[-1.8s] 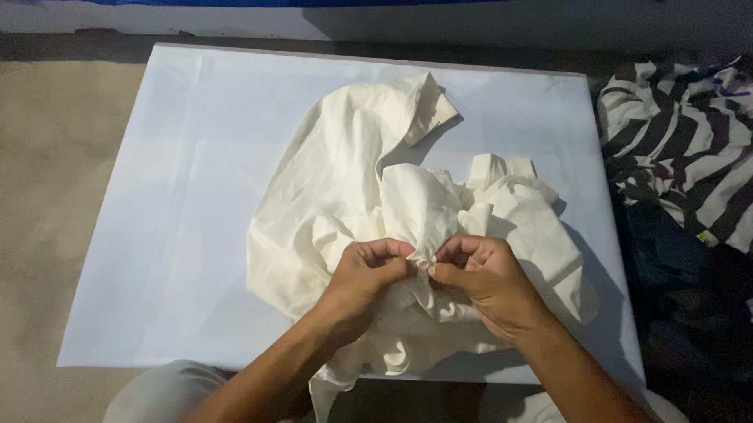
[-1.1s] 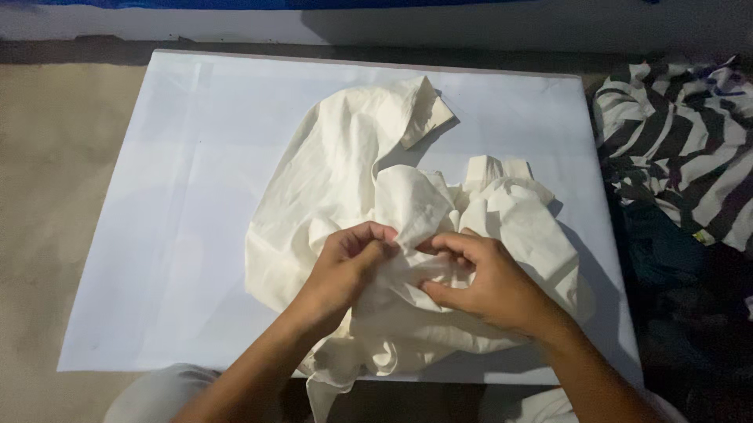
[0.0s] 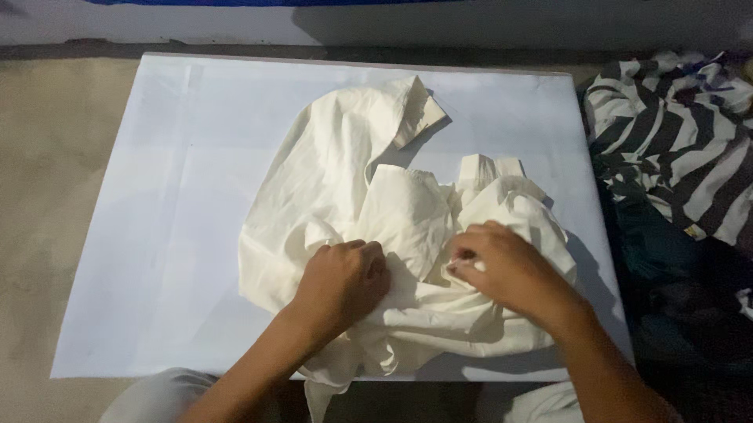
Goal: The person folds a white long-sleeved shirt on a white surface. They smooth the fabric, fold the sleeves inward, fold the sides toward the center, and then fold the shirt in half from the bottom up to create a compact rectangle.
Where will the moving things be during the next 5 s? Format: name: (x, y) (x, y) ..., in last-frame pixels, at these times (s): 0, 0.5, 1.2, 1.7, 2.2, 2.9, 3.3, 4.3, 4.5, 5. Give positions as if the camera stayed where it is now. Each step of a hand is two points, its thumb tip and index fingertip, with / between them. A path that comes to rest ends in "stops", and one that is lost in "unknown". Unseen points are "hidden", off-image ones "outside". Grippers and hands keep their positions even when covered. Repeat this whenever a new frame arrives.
white long-sleeved shirt: (404, 235) (399, 236) (400, 241) (395, 223) (404, 223) (410, 221) (402, 219) (397, 211) (399, 219) (397, 228)
left hand: (380, 269)/(370, 273) (405, 254)/(377, 232) (317, 239)/(301, 253) (310, 351)/(305, 299) (341, 281)/(332, 285) (370, 302)/(355, 290) (364, 240)/(353, 245) (337, 215)/(338, 234) (338, 221)/(336, 238) (354, 299)/(346, 301)
right hand: (461, 278)/(464, 270) (461, 220)/(479, 218) (394, 357)/(365, 317) (486, 218)/(507, 214) (387, 300)/(389, 310) (429, 263)/(423, 276) (421, 276)/(419, 288) (446, 226)/(457, 199) (403, 332)/(400, 306) (437, 306)/(454, 309)

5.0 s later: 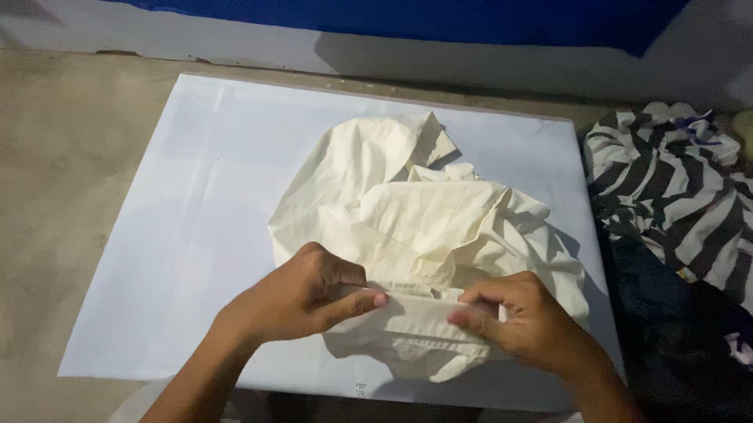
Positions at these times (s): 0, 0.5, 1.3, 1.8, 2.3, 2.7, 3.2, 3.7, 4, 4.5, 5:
white long-sleeved shirt: (421, 244) (420, 246) (421, 243) (417, 243) (415, 228) (396, 212) (404, 224) (420, 241) (424, 223) (422, 230) (424, 218)
left hand: (385, 303)/(374, 306) (366, 258)/(337, 292) (381, 305)/(376, 264) (369, 278)/(340, 229) (324, 260)/(310, 225) (214, 171)/(199, 174) (313, 273)/(323, 260) (307, 274)/(327, 251) (291, 218)/(292, 194) (302, 245)/(303, 263) (326, 253)/(318, 246)
right hand: (452, 320)/(467, 325) (456, 340)/(450, 296) (446, 307)/(460, 282) (436, 305)/(472, 302) (520, 226)/(518, 211) (545, 224)/(546, 237) (468, 305)/(462, 239) (522, 249)/(527, 225) (544, 237)/(559, 204) (566, 244)/(585, 218) (487, 267)/(517, 203)

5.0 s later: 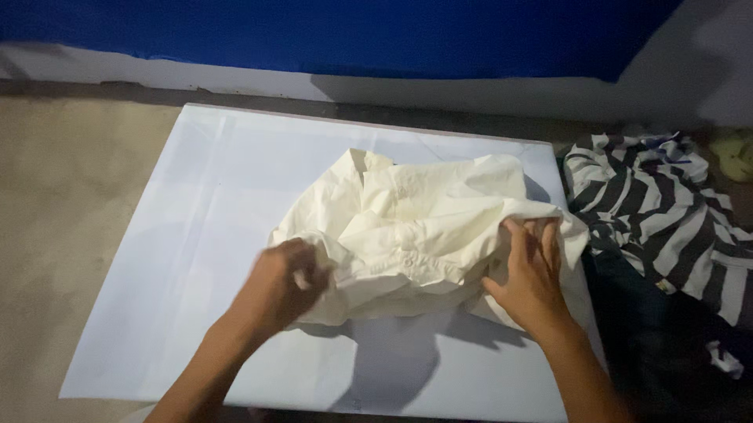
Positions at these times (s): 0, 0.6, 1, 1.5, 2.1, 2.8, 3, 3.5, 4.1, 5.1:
white long-sleeved shirt: (418, 237) (406, 238) (409, 235) (408, 232) (386, 241) (422, 265) (422, 305) (374, 230) (367, 237) (386, 234)
left hand: (326, 274)/(318, 267) (353, 268)/(350, 259) (344, 251)/(329, 285) (392, 292)/(381, 239) (292, 202)/(308, 216) (375, 309)/(371, 304) (350, 326)/(352, 309) (276, 195)/(243, 156) (274, 265)/(243, 231) (198, 196)/(188, 203)
right hand: (482, 283)/(506, 220) (477, 260)/(477, 244) (459, 268)/(455, 255) (448, 270)/(439, 266) (478, 267)/(492, 222) (439, 286)/(437, 263) (493, 312)/(462, 266) (437, 169)/(450, 129) (423, 257)/(437, 211) (476, 277)/(486, 248)

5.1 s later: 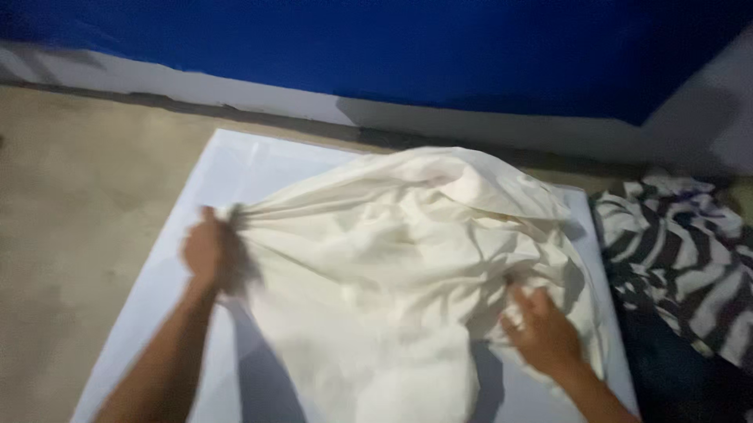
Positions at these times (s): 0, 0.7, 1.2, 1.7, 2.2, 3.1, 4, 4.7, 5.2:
white long-sleeved shirt: (412, 270) (412, 264) (412, 271) (407, 272) (410, 278) (410, 280) (422, 286) (402, 250) (399, 265)
left hand: (226, 218)/(216, 224) (365, 339)/(347, 307) (324, 289)/(305, 268) (299, 336)/(303, 269) (282, 321)/(275, 280) (234, 237)/(258, 246) (292, 189)/(286, 193) (320, 147)/(304, 129) (266, 165)/(261, 178)
right hand: (505, 323)/(516, 292) (421, 371)/(432, 359) (409, 419)/(406, 419) (479, 356)/(471, 307) (508, 318)/(509, 311) (486, 363)/(490, 358) (464, 270)/(468, 268) (512, 155)/(532, 132) (483, 254)/(506, 227)

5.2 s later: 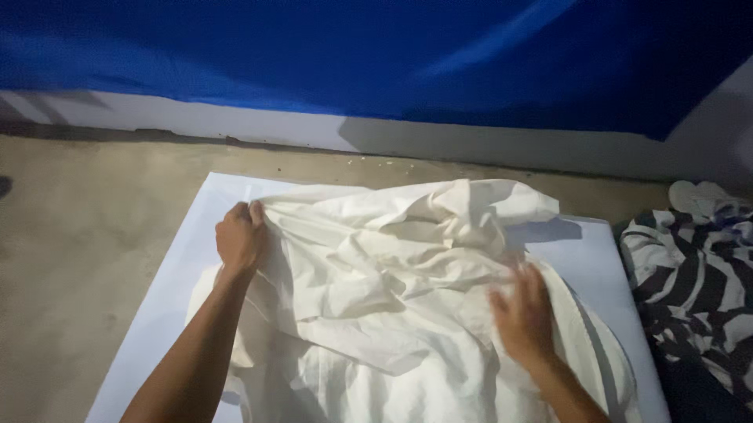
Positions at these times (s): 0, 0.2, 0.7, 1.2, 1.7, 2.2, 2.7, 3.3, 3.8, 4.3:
white long-sleeved shirt: (400, 305) (394, 302) (393, 292) (383, 304) (407, 313) (393, 299) (388, 306) (386, 314) (402, 316) (391, 316)
left hand: (262, 203)/(257, 215) (292, 209)/(268, 193) (301, 171)/(301, 180) (301, 258)/(265, 227) (242, 266)/(215, 267) (258, 210)/(223, 187) (427, 219)/(425, 199) outside/(474, 404) (415, 389)/(410, 361) (421, 413)/(413, 389)
right hand: (489, 292)/(513, 263) (489, 246)/(512, 228) (520, 232)/(528, 230) (489, 303)/(496, 293) (552, 327)/(577, 290) (506, 252)/(508, 249) (602, 214)/(586, 213) (556, 395)/(573, 415) (631, 357)/(598, 320) (626, 366)/(626, 370)

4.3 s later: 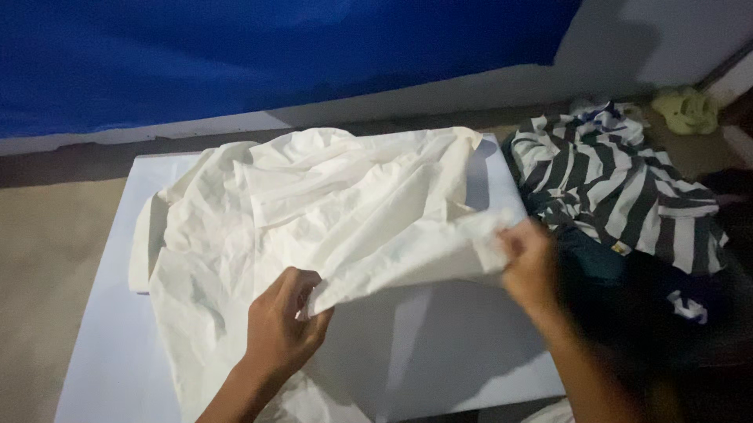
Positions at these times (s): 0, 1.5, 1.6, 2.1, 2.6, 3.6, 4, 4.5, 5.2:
white long-sleeved shirt: (300, 241) (314, 240) (319, 237) (355, 239) (321, 224) (313, 248) (324, 262) (310, 263) (304, 270)
left hand: (331, 302)/(318, 283) (448, 189)/(433, 175) (429, 176)/(417, 181) (346, 134)/(356, 142) (367, 143)/(376, 159) (383, 288)/(371, 257) (329, 313)/(312, 273) (308, 304)/(296, 268) (386, 391)/(384, 344)
right hand: (502, 237)/(504, 240) (422, 330)/(422, 315) (425, 332)/(425, 319) (467, 305)/(474, 304) (466, 115)/(457, 121) (449, 281)/(458, 267) (492, 251)/(501, 250) (459, 243)/(452, 245) (435, 313)/(446, 313)

